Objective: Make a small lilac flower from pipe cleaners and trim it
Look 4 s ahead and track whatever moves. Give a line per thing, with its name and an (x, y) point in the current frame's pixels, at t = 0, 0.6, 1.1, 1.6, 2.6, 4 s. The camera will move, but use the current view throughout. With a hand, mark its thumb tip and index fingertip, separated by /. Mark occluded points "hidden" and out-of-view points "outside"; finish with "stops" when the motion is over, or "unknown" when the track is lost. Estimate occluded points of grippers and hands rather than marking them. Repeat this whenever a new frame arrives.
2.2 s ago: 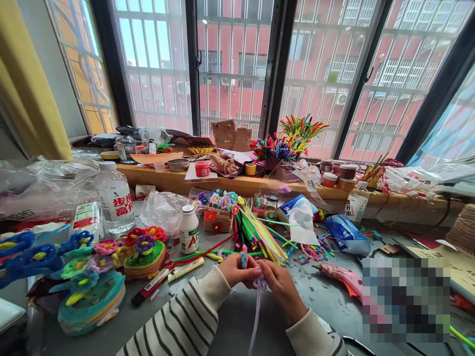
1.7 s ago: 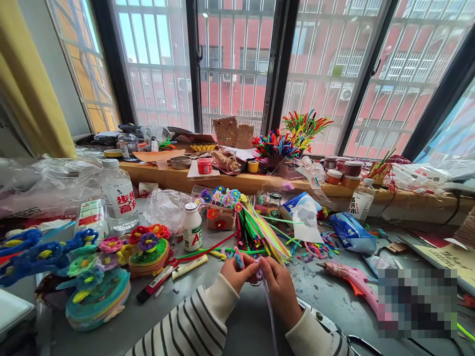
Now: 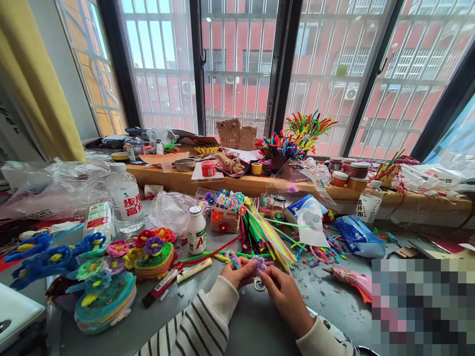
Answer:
left hand: (258, 263)/(251, 268) (258, 264)/(255, 264) (257, 260)/(248, 263) (265, 275)/(253, 265) (259, 271)/(251, 259) (265, 272)/(263, 266)
right hand: (261, 274)/(262, 287) (263, 275)/(262, 273) (266, 275)/(265, 270) (270, 273)/(268, 273) (261, 276)/(260, 283) (269, 269)/(265, 279)

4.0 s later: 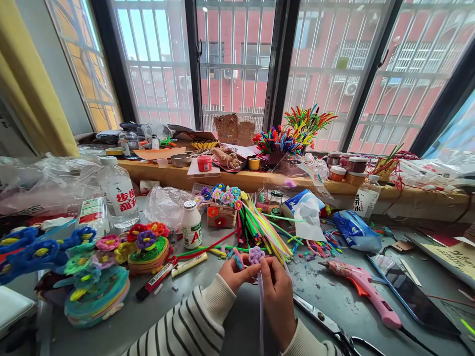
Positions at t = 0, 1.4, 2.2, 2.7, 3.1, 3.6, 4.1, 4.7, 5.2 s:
lilac pipe cleaner flower: (256, 256) (258, 264) (254, 266) (236, 253) (237, 252) (235, 249) (244, 259) stops
left hand: (260, 266)/(258, 260) (263, 274)/(258, 275) (253, 261)/(250, 261) (241, 247)/(236, 252) (243, 248)/(238, 252) (240, 244)/(236, 247) (249, 257)/(244, 255) (250, 259)/(238, 260) (249, 255)/(239, 258)
right hand: (263, 262)/(260, 272) (261, 262)/(257, 274) (263, 264)/(261, 283) (262, 284)/(258, 277) (260, 273)/(256, 269) (261, 281)/(259, 279) (256, 276)/(263, 292) (243, 294)/(256, 309) (246, 289)/(254, 311)

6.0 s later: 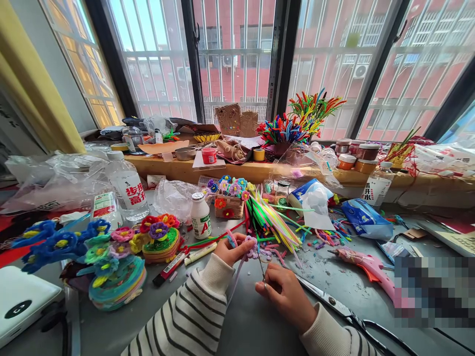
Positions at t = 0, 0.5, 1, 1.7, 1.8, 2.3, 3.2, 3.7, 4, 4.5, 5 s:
lilac pipe cleaner flower: (251, 244) (252, 247) (255, 248) (265, 263) (264, 263) (266, 250) (255, 245) stops
small metal scissors: (262, 269) (265, 266) (264, 268) (283, 253) (283, 252) (289, 249) (262, 264) stops
left hand: (256, 242)/(251, 245) (254, 240)/(253, 239) (257, 244)/(250, 245) (267, 257)/(260, 259) (268, 258)/(264, 260) (269, 257)/(268, 250) (257, 244)/(252, 248) (254, 241)/(249, 245) (254, 241)/(250, 247) (253, 240)/(250, 241) (255, 243)/(245, 246)
right hand: (255, 283)/(273, 297) (258, 275)/(273, 293) (258, 277)/(273, 296) (274, 256)/(279, 274) (271, 260)/(281, 275) (278, 250)/(277, 262) (260, 280)/(262, 297) (258, 277)/(270, 298) (258, 282)/(272, 296) (259, 275)/(272, 298) (258, 283)/(275, 296)

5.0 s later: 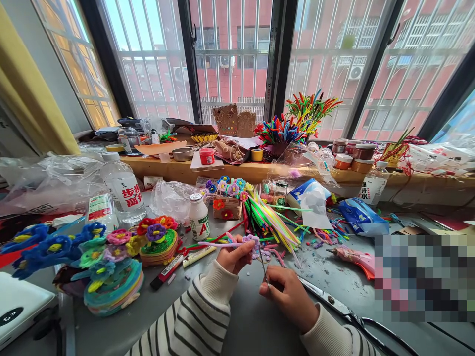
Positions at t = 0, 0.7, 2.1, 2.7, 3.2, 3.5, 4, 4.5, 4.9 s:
lilac pipe cleaner flower: (252, 245) (252, 245) (256, 250) (255, 247) (255, 248) (253, 247) (255, 251) (260, 266) (266, 257)
small metal scissors: (263, 268) (264, 269) (267, 271) (264, 264) (264, 266) (264, 266) (271, 264) (280, 254) (287, 252)
left hand: (254, 244)/(244, 247) (253, 245)/(248, 248) (258, 250)/(251, 255) (256, 246)/(247, 250) (256, 249)/(247, 251) (255, 247)/(246, 250) (258, 254)/(248, 256) (266, 268)/(257, 270) (267, 261)/(264, 258)
right hand: (258, 285)/(275, 297) (265, 287)/(272, 308) (266, 288)/(274, 302) (260, 278)/(273, 296) (267, 283)/(270, 308) (263, 281)/(273, 305) (267, 271)/(274, 294) (266, 266)/(270, 276) (273, 259)/(275, 270)

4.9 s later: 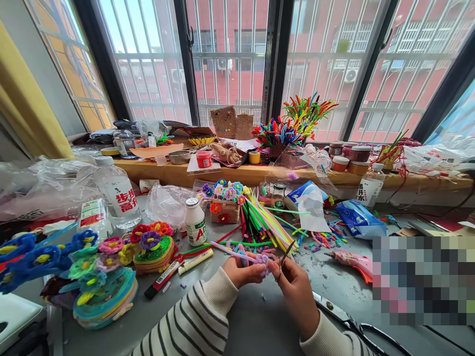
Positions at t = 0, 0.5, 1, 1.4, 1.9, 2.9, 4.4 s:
lilac pipe cleaner flower: (264, 263) (260, 260) (247, 250) stops
small metal scissors: (285, 257) (284, 257) (259, 277) stops
left hand: (265, 267)/(262, 263) (261, 258)/(259, 257) (250, 247)/(246, 240) (251, 248)/(243, 240) (249, 246)/(241, 239) stops
right hand: (271, 264)/(274, 276) (271, 264)/(270, 274) (251, 294)/(265, 301) (249, 296)/(266, 303) (251, 290)/(272, 306) (253, 294)/(271, 303) (252, 295)/(273, 305)

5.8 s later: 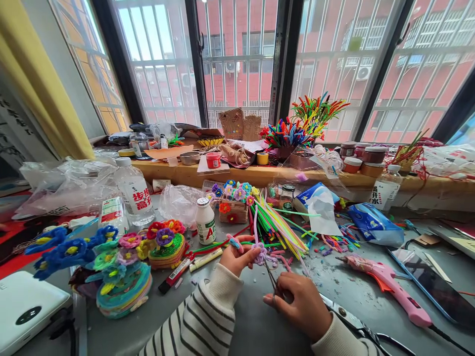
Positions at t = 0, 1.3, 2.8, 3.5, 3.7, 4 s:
small metal scissors: (272, 279) (269, 276) (276, 272) (273, 272) (277, 271) (274, 273)
left hand: (261, 249)/(252, 240) (260, 247)/(250, 238) (262, 249)/(251, 236) (262, 250)/(248, 230) stops
right hand: (263, 297)/(281, 304) (264, 293)/(289, 307) (270, 285)/(290, 302) (267, 286)/(290, 303) (271, 285)/(290, 300) (268, 289)/(286, 302)

